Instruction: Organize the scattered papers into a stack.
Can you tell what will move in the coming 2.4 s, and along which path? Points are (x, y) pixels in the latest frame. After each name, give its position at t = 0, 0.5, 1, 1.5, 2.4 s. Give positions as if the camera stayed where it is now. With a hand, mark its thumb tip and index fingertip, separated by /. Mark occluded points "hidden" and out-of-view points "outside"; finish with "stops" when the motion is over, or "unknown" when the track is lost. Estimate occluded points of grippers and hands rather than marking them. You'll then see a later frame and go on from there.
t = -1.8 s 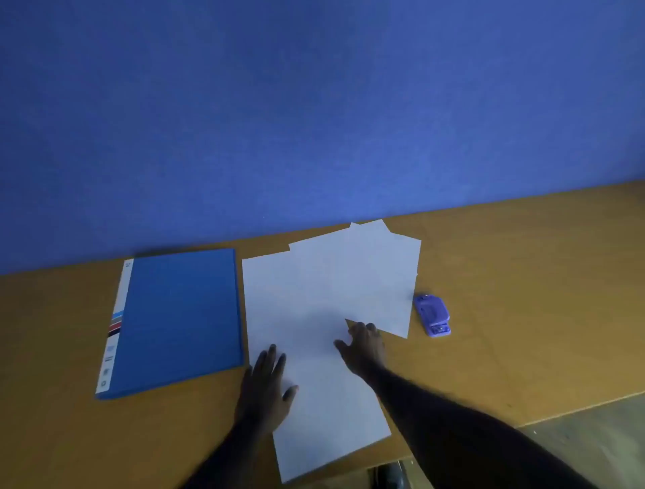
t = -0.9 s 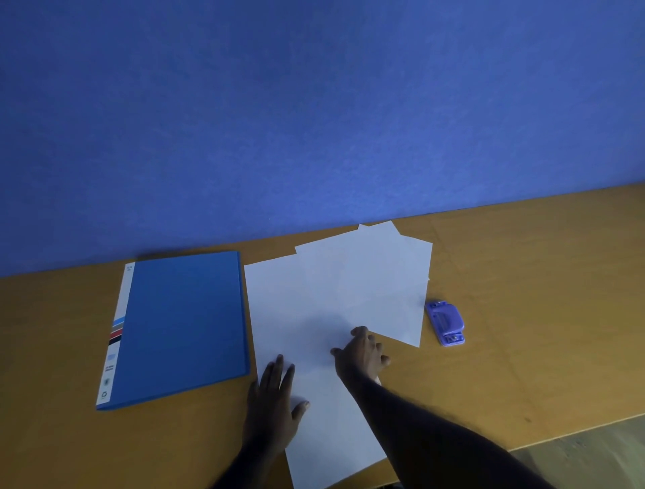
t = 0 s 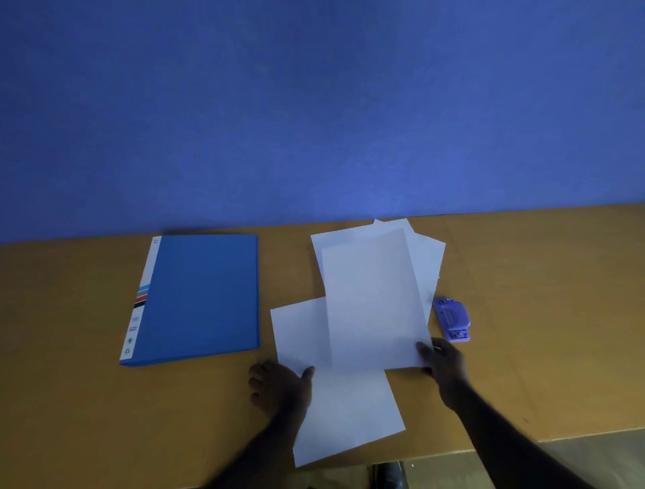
stack of white paper: (338, 388) (330, 399) (336, 375) (336, 376) (339, 356)
white paper sheet: (374, 300) (371, 333) (339, 370) (337, 372) (337, 357)
left hand: (314, 367)/(266, 367) (317, 364)/(276, 359) (313, 359)/(282, 359) (319, 364)/(280, 359) (300, 357)/(300, 357)
right hand: (418, 347)/(418, 345) (421, 368)/(422, 367) (389, 394)/(396, 387) (370, 381)/(396, 375) (380, 373)/(376, 364)

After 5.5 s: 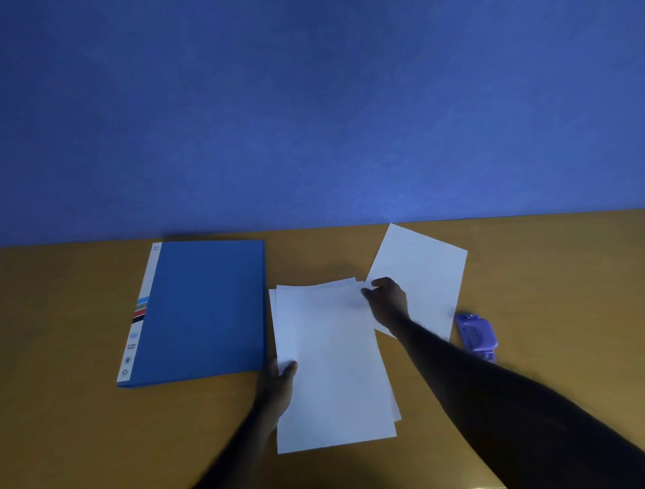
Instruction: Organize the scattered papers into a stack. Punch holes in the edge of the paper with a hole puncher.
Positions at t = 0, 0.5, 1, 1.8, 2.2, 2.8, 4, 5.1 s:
stack of white paper: (330, 361) (323, 365) (324, 362) (331, 363) (326, 364) (344, 312) (406, 314) (395, 331)
white paper sheet: (420, 280) (420, 280) (407, 283) (344, 351) hidden hidden hidden hidden
left hand: (294, 362)/(286, 359) (288, 363)/(283, 362) (288, 364)/(285, 364) (275, 348)/(273, 352) (288, 364)/(277, 353) (314, 337)/(319, 317) (370, 337)/(372, 324) (374, 334)/(373, 319)

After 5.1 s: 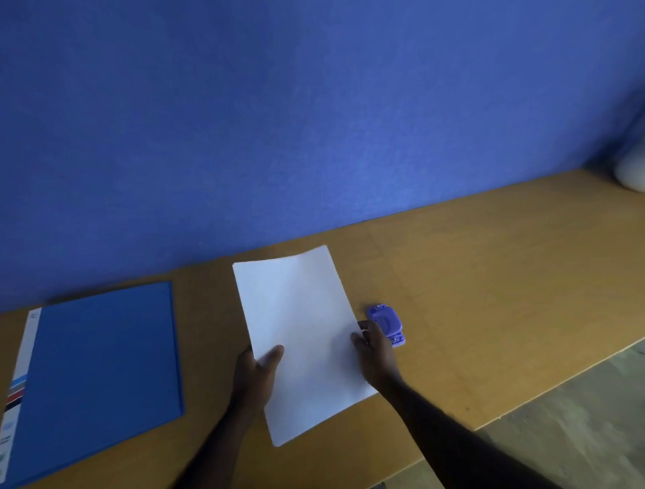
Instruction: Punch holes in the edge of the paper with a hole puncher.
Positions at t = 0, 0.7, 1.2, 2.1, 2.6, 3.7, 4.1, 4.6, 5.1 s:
stack of white paper: (304, 339) (335, 352) (339, 351) (337, 347) (339, 345) (344, 341) stops
left hand: (283, 347)/(279, 332) (314, 354)/(308, 343) (321, 355)/(312, 346) (318, 351)/(312, 340) (319, 349)/(314, 337) (326, 348)/(315, 337) (326, 345)/(318, 335) (327, 346)/(322, 338) (326, 346)/(322, 338)
right hand: (356, 334)/(352, 332) (391, 361)/(385, 359) (395, 358)/(390, 358) (404, 322)/(397, 324) (402, 323)/(398, 322) (394, 322)/(393, 314) (390, 316)/(396, 322) (388, 322)/(410, 333) (387, 322)/(412, 333)

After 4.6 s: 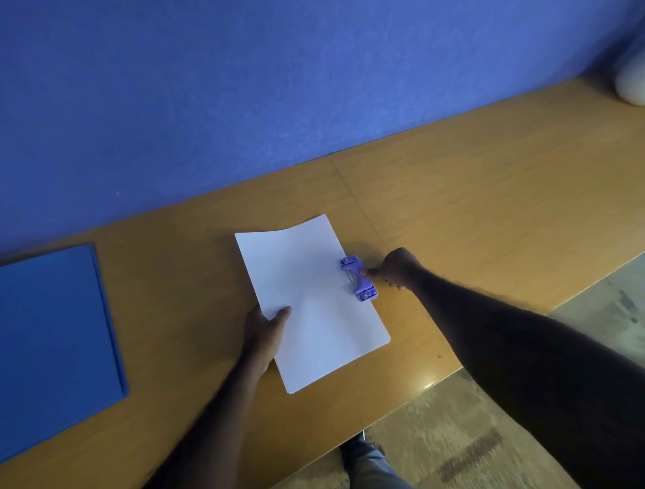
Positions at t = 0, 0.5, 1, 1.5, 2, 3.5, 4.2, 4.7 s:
stack of white paper: (310, 298) (311, 298) (296, 303) (247, 309) (267, 288) (271, 311) stops
left hand: (289, 306)/(283, 298) (288, 306)/(283, 298) (272, 311)/(265, 302) (202, 323)/(207, 318) (209, 344)/(217, 366) (217, 346)/(208, 334) (259, 407)/(208, 343) (254, 402)/(215, 351)
right hand: (358, 272)/(383, 282) (357, 273)/(385, 282) (364, 262)/(379, 275) (251, 411)/(230, 348) (289, 331)/(287, 317) (326, 336)/(334, 322) (307, 392)/(324, 323) (306, 388)/(328, 323)

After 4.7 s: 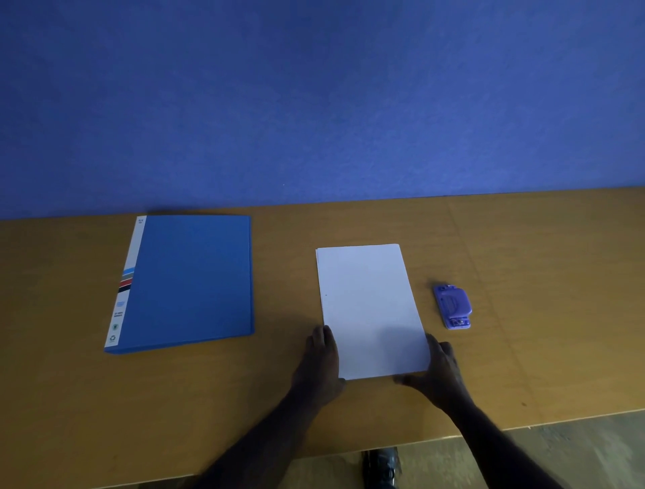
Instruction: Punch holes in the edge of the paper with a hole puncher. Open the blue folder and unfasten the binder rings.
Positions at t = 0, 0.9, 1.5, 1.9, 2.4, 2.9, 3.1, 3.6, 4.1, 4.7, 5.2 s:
blue ring binder folder: (186, 280) (190, 278) (230, 305) (181, 314) (188, 315) (190, 313) (190, 313) (191, 313) (196, 315) (185, 315) (185, 315)
left hand: (348, 375)/(327, 323) (192, 345)/(192, 307) (224, 362)/(216, 327) (65, 370)/(76, 369) (174, 348)/(164, 349) (191, 318)/(194, 320) (195, 319)/(196, 321) (195, 319)/(193, 324) (186, 318)/(189, 327) (206, 312)/(205, 312) (327, 311)/(314, 327)
right hand: (393, 381)/(421, 335) (278, 341)/(286, 313) (263, 354)/(264, 317) (268, 358)/(269, 321) (274, 349)/(274, 312) (271, 352)/(273, 314) (263, 350)/(268, 316) (193, 346)/(191, 321) (206, 338)/(198, 330) (302, 309)/(296, 305) (406, 315)/(425, 318)

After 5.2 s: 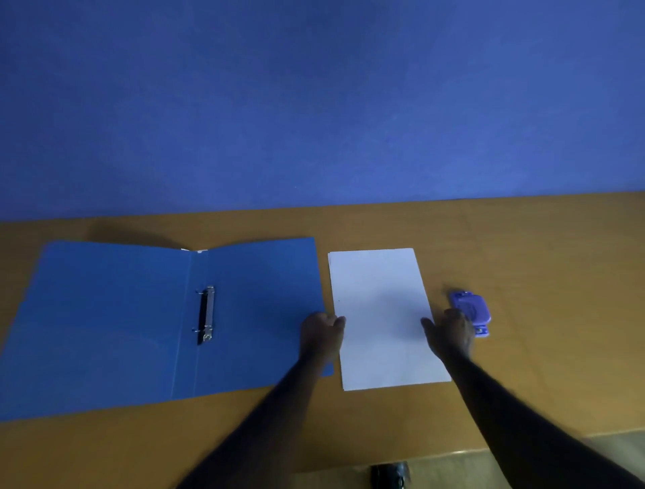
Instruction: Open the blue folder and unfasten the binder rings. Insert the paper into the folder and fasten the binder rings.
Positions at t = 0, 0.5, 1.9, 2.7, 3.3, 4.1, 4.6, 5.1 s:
stack of white paper: (384, 316) (381, 316) (430, 289) (268, 294) (249, 294) (257, 292) (255, 290) (251, 289)
left hand: (341, 317)/(329, 334) (346, 317)/(334, 330) (362, 288)/(358, 293) (210, 293)/(212, 309) (199, 288)/(191, 303) (209, 287)/(201, 290) (208, 285)/(201, 290) (207, 315)/(196, 333)
right hand: (422, 323)/(442, 325) (393, 325)/(431, 316) (443, 305)/(443, 297) (304, 299)/(298, 295) (277, 291)/(275, 291) (284, 285)/(281, 286) (280, 281)/(280, 282) (278, 282)/(276, 282)

